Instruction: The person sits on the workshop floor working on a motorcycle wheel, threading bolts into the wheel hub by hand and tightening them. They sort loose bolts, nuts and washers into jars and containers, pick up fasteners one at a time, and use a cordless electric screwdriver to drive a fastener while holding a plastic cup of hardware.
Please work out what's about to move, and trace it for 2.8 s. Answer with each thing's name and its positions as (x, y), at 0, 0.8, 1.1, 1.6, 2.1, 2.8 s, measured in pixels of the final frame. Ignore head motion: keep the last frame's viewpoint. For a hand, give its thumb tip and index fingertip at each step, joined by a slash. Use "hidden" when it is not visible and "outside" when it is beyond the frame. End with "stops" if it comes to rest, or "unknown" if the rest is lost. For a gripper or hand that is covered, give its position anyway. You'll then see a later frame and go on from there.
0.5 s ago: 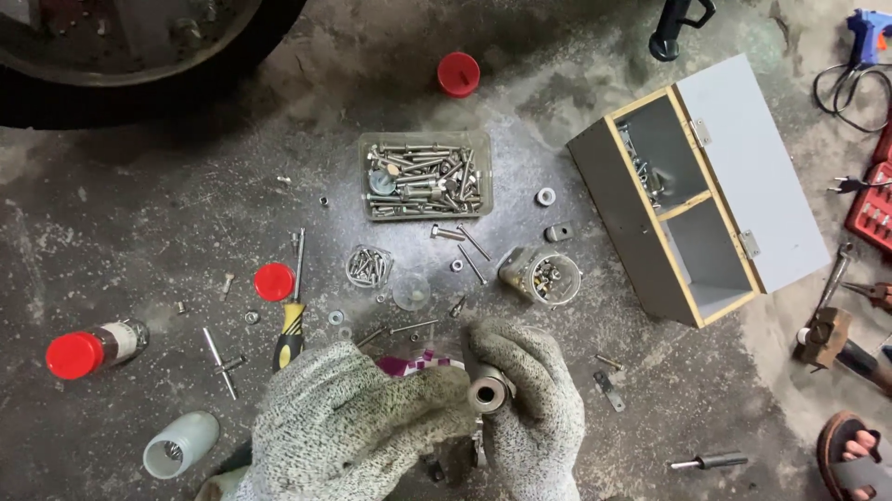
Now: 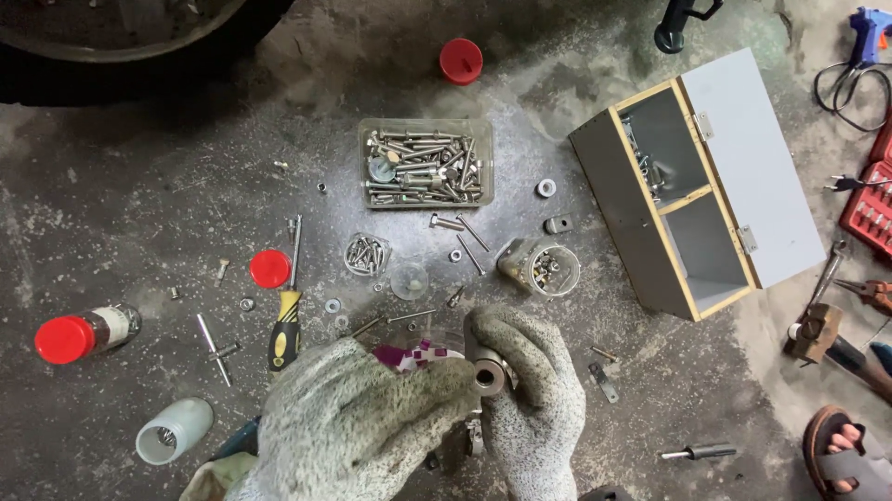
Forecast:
shiny metal tube: (492, 369) (486, 322) (485, 311) (485, 344) (369, 415) outside
small round metal bushing: (486, 377) hidden hidden hidden (250, 225) hidden
left hand: (451, 426)/(465, 372) (435, 329)/(448, 313) (447, 372)/(457, 321) (323, 286)/(321, 272) (249, 235)/(240, 223) (389, 328)/(396, 308)
right hand: (464, 360)/(486, 322) (450, 341)/(449, 287) (465, 332)/(468, 285) (474, 359)/(481, 328) (368, 425)/(372, 394) outside

